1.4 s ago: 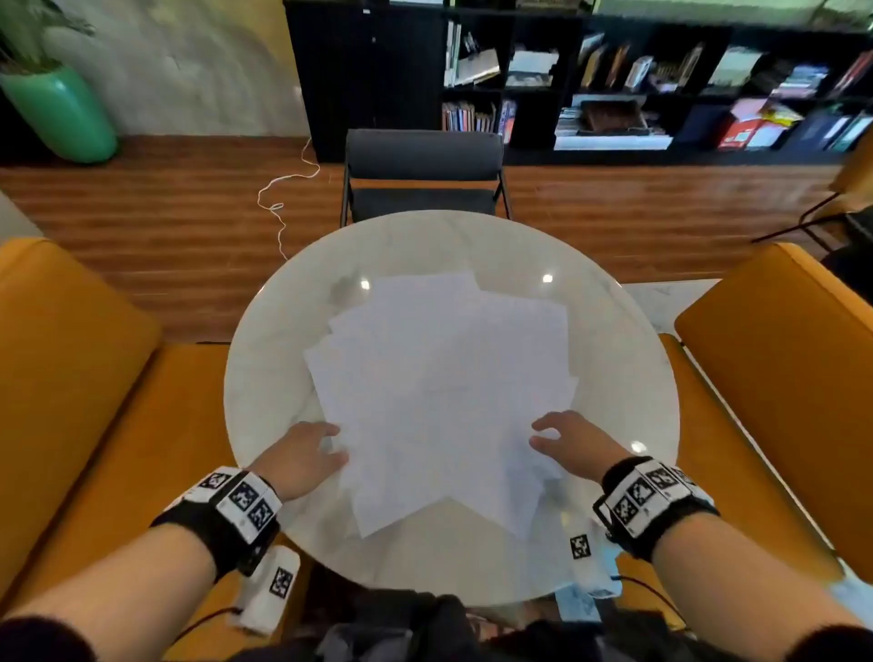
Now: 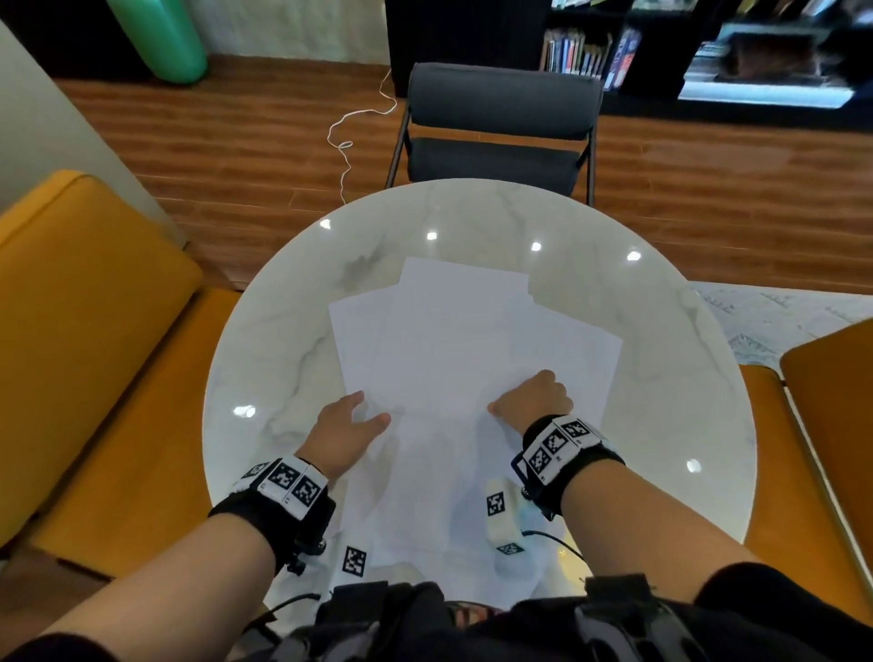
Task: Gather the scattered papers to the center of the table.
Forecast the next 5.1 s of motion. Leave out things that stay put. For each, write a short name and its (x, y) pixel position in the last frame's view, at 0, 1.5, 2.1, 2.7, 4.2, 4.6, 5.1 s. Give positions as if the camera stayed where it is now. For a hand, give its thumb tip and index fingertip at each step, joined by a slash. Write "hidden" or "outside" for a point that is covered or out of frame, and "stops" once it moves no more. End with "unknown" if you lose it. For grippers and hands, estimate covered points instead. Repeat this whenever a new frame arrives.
stack of white paper sheets: (457, 403) (460, 399) (455, 392) (441, 386) (443, 402) (434, 408) (432, 404)
left hand: (385, 411)/(359, 391) (411, 396)/(387, 378) (402, 390)/(375, 371) (406, 380)/(390, 367) (365, 390)/(358, 381) (334, 390)/(323, 378) (335, 392)/(316, 368)
right hand: (496, 408)/(537, 390) (507, 384)/(554, 388) (508, 399)/(515, 387) (474, 400)/(481, 372) (534, 383)/(560, 394) (585, 343)/(580, 367) (528, 442)/(535, 410)

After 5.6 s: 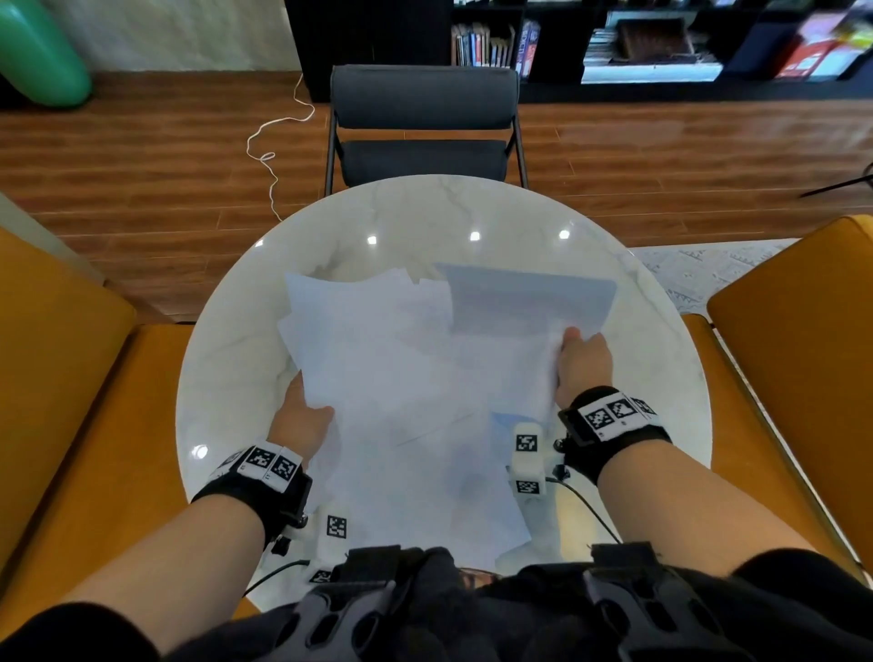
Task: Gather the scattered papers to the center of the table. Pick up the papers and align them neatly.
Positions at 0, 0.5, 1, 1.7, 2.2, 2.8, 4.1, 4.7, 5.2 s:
stack of white paper sheets: (423, 396) (410, 397) (408, 400) (413, 402) (413, 400) (417, 396) (424, 398) (433, 158) (437, 282)
left hand: (329, 408)/(308, 373) (309, 355)/(321, 386) (343, 392)/(336, 408) (325, 393)/(323, 401) (331, 382)/(325, 392) (364, 376)/(354, 392) (389, 387)/(373, 395) (359, 245)/(351, 222) (358, 284)/(340, 251)
right hand: (572, 330)/(577, 342) (499, 379)/(505, 367) (450, 366)/(466, 369) (485, 371)/(500, 370) (480, 335)/(493, 362) (467, 362)/(499, 358) (463, 377)/(474, 369) (517, 232)/(538, 200) (525, 288)/(527, 253)

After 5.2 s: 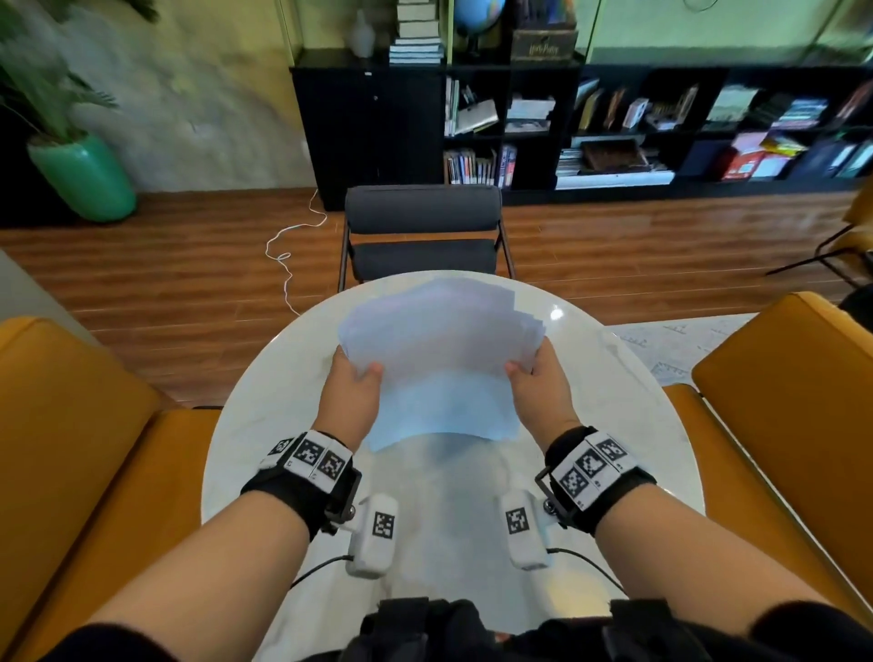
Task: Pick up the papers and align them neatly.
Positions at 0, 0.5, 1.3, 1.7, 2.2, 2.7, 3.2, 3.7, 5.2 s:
stack of white paper sheets: (441, 359) (443, 380) (442, 373) (441, 381) (442, 395) (441, 376) (442, 368) (439, 400) (448, 352)
left hand: (376, 363)/(361, 337) (395, 387)/(377, 345) (376, 379)/(373, 340) (381, 380)/(376, 350) (371, 370)/(372, 333) (389, 334)/(396, 324) (353, 365)/(337, 340) (355, 407)/(346, 378) (376, 361)/(370, 330)
right hand: (513, 362)/(513, 334) (484, 380)/(489, 353) (494, 364)/(498, 342) (481, 371)/(488, 347) (497, 348)/(511, 339) (478, 342)/(478, 310) (524, 360)/(521, 339) (504, 422)/(507, 410) (501, 373)/(498, 344)

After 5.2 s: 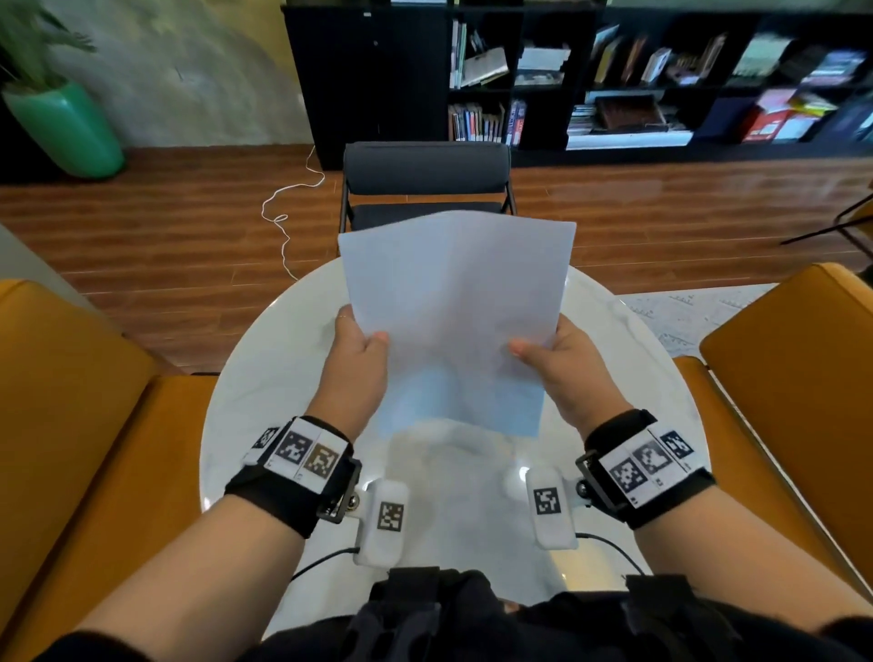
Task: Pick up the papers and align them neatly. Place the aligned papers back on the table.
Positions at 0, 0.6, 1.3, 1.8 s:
stack of white paper sheets: (456, 324) (450, 336) (459, 396) (456, 397)
left hand: (378, 332)/(372, 298) (368, 382)/(364, 359) (409, 442)/(390, 405) (419, 481)/(403, 414)
right hand: (512, 346)/(509, 315) (516, 382)/(507, 361) (522, 422)/(528, 408) (514, 437)/(513, 392)

